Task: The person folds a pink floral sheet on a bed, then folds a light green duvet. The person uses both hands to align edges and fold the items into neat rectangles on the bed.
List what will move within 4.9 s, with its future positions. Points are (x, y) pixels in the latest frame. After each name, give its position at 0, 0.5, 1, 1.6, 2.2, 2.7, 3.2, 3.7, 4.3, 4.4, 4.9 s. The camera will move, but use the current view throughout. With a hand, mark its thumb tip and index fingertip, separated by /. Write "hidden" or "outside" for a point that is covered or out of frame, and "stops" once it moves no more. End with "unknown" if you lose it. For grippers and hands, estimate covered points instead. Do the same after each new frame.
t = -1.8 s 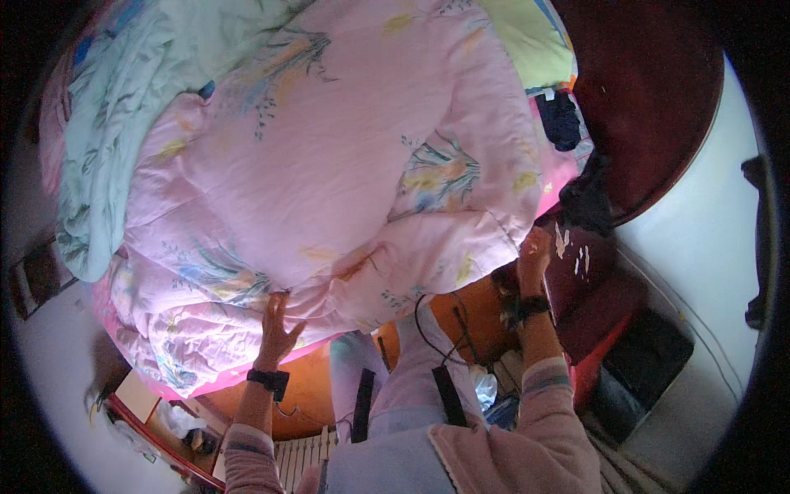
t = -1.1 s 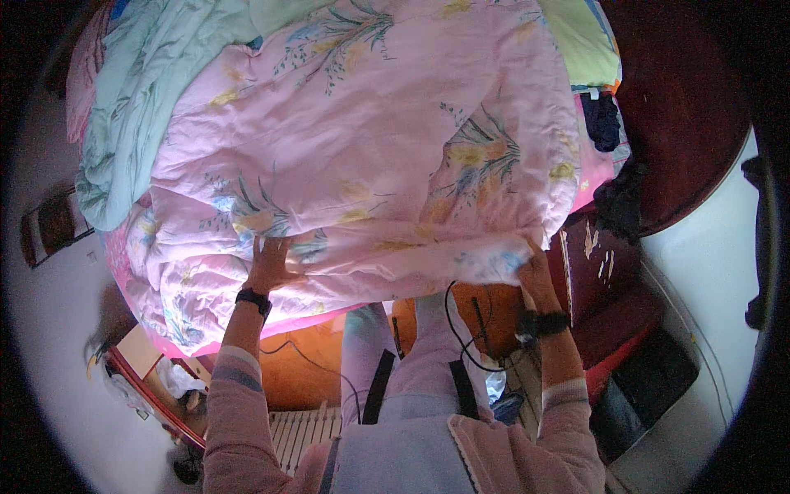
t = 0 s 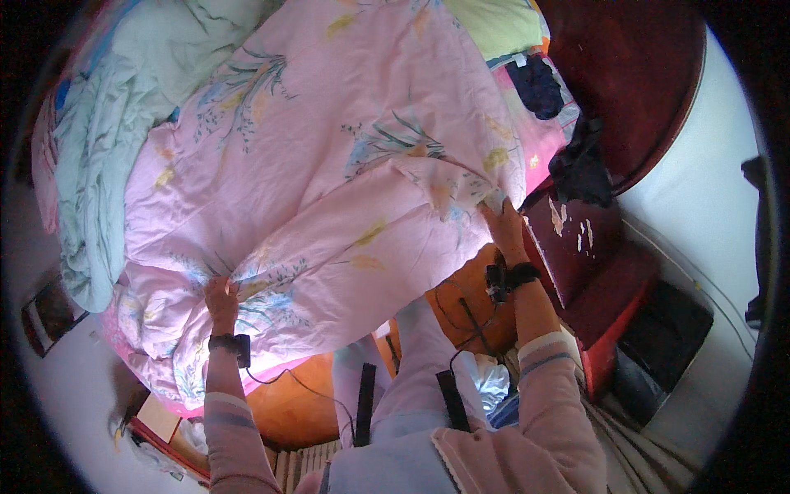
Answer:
pink floral quilt: (333, 198) (309, 189) (295, 174) (298, 151) (298, 263) (297, 263) (311, 247) (352, 232) (341, 235) (335, 241) (308, 264)
left hand: (232, 284)/(226, 277) (266, 264)/(255, 241) (201, 153)/(181, 132) (204, 131)/(198, 116) (302, 357)/(297, 326) (235, 299)/(232, 291) (217, 366)/(213, 360) (185, 357)/(186, 354) (196, 347)/(198, 345) (190, 355)/(189, 350) (231, 342)/(201, 341)
right hand: (483, 211)/(499, 197) (510, 187)/(535, 173) (396, 183)/(400, 156) (402, 185)/(404, 161) (415, 184)/(417, 163) (482, 202)/(487, 191) (372, 137)/(393, 121) (499, 264)/(496, 257) (493, 209)/(508, 195) (502, 207)/(513, 197) (504, 206)/(515, 206)

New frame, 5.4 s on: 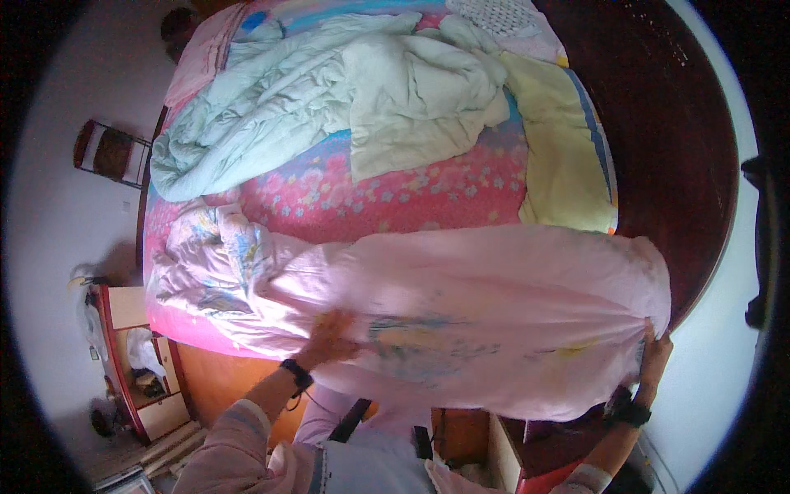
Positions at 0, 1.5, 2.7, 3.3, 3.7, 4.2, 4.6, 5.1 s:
pink floral quilt: (413, 315) (263, 276) (215, 277) (178, 260) (232, 263) (212, 259) (223, 288) (227, 292)
left hand: (356, 351)/(352, 317) (252, 387)/(254, 380) (187, 350)/(193, 345) (181, 321)/(185, 315) (185, 287)/(179, 277) (170, 269)/(170, 265) (158, 329)/(159, 325) (182, 311)/(182, 302)
right hand: (646, 325)/(650, 328) (351, 324)/(356, 310) (202, 319)/(193, 302) (177, 236)/(174, 215) (225, 316)/(224, 292) (227, 307)/(228, 295) (220, 357)/(218, 347) (223, 298)/(225, 289)

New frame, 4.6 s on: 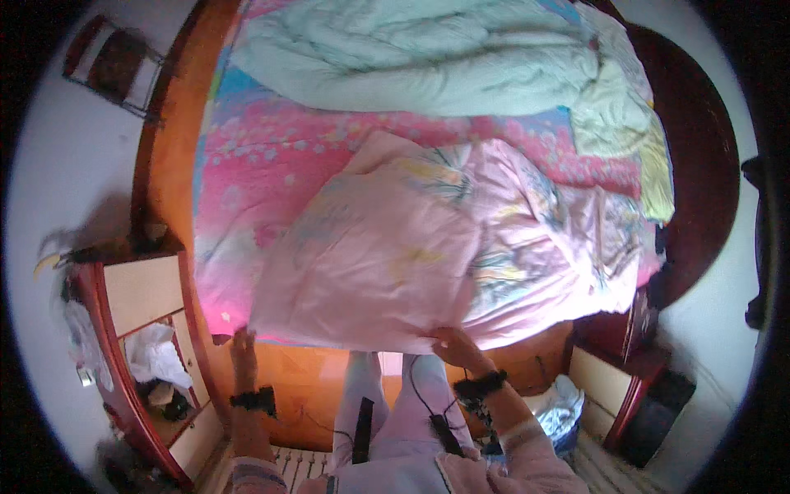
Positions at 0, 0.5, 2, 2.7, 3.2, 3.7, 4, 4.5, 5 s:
pink floral quilt: (444, 247) (454, 252) (426, 247) (453, 274) (469, 269) (444, 275) (426, 266) (392, 273) (375, 278)
left hand: (253, 333)/(250, 325) (305, 294)/(291, 278) (284, 266)/(284, 267) (288, 284)/(290, 284) (257, 286)/(254, 278) (270, 345)/(273, 335) (295, 321)/(287, 315) (294, 326)/(289, 316) (307, 340)/(294, 330)
right hand: (437, 347)/(429, 335) (459, 261)/(460, 249) (452, 160)/(454, 150) (476, 318)/(470, 316) (544, 252)/(557, 236) (540, 342)/(547, 331) (514, 318)/(514, 319) (434, 310)/(435, 307) (337, 250)/(333, 243)

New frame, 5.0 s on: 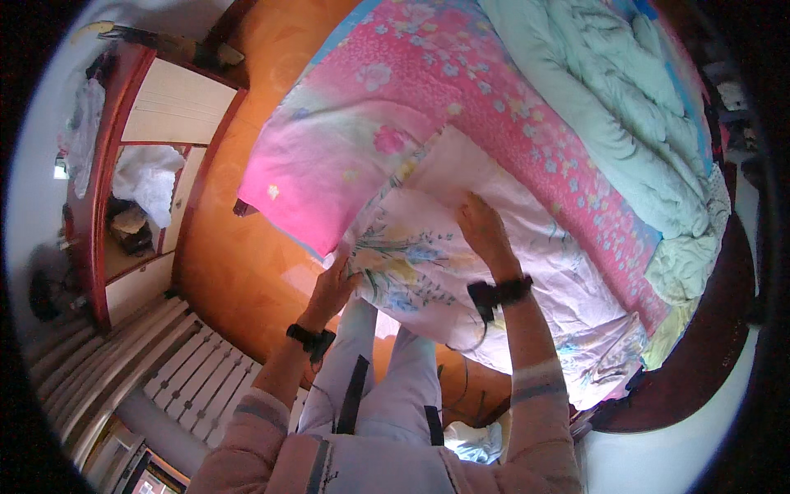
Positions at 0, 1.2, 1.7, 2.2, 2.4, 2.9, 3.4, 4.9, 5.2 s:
pink floral quilt: (481, 266) (480, 261) (499, 270) (520, 242) (510, 251) (495, 259) (536, 293) (551, 312) (562, 324)
left hand: (362, 276)/(351, 255) (377, 271)/(367, 240) (400, 262)/(400, 218) (299, 263)/(302, 252) (281, 210)/(274, 194) (299, 240)/(296, 215) (403, 288)/(407, 234) (490, 284)/(488, 255) (479, 275)/(473, 255)
right hand: (462, 213)/(461, 202) (480, 209)/(492, 198) (528, 246)/(530, 217) (563, 202)/(587, 159) (458, 143)/(498, 101) (407, 313)/(436, 285) (472, 320)/(485, 307) (573, 359)/(587, 353) (592, 376)/(598, 369)

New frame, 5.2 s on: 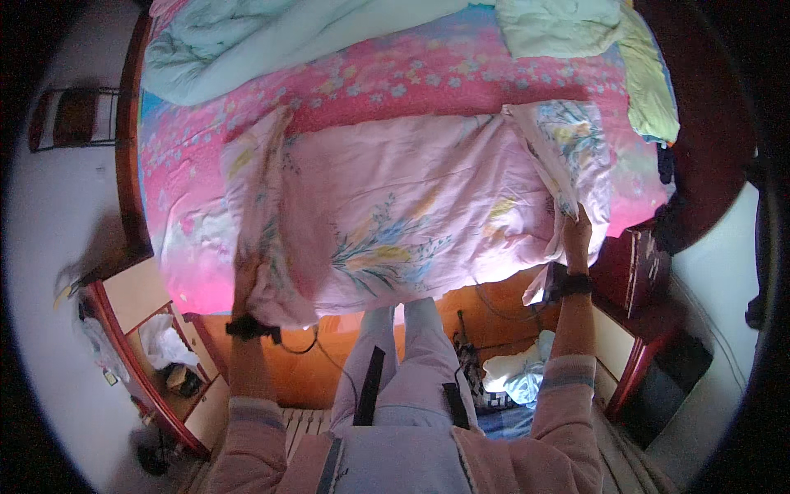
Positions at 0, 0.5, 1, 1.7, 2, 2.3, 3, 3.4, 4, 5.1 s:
pink floral quilt: (413, 210) (442, 198) (462, 195) (475, 208) (356, 229) (341, 228) (359, 216) (350, 222) (337, 216) (326, 277)
left hand: (263, 255)/(259, 243) (422, 267)/(413, 234) (442, 207)/(432, 201) (514, 265)/(504, 237) (376, 304)/(383, 283) (302, 308)/(318, 294) (304, 297)/(286, 283) (306, 300)/(297, 288) (322, 326)/(319, 322) (276, 331)/(274, 313)
right hand: (568, 217)/(572, 202) (492, 244)/(503, 220) (573, 237)/(586, 223) (603, 252)/(593, 225) (378, 330)/(377, 261) (365, 321)/(363, 290) (461, 193)/(462, 180) (420, 132)/(413, 113) (441, 174)/(440, 176) (426, 297)/(425, 284)

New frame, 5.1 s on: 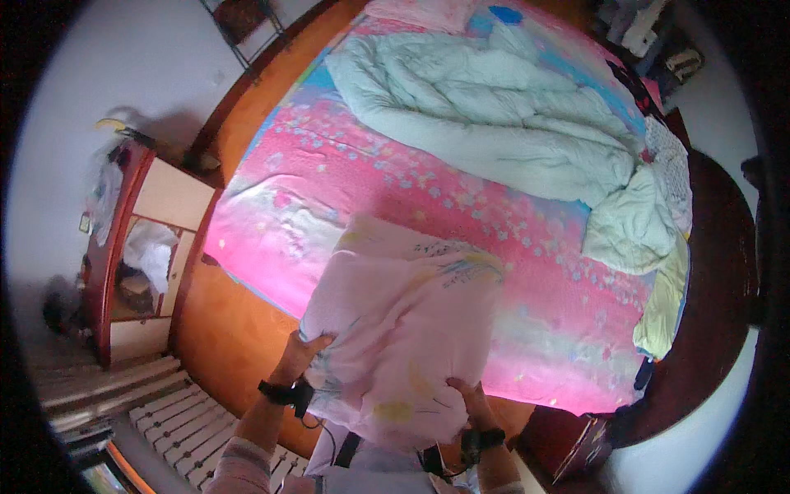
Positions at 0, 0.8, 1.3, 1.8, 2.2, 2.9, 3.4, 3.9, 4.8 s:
pink floral quilt: (401, 327) (259, 331) (211, 282) (166, 241) (171, 197) (210, 111) (235, 82) (329, 14) outside
left hand: (330, 338)/(330, 324) (170, 369)/(175, 358) (132, 304)/(135, 296) (106, 248)/(112, 246) (110, 194)/(118, 192) (154, 95)/(159, 90) (199, 37)/(207, 36) outside (334, 4)/(337, 11)
right hand: (450, 381)/(449, 373) (234, 356)/(258, 337) (172, 292)/(185, 280) (140, 231)/(151, 227) (143, 200)/(157, 198) (195, 86)/(211, 96) (234, 60)/(243, 64) outside (287, 28)/(293, 37)

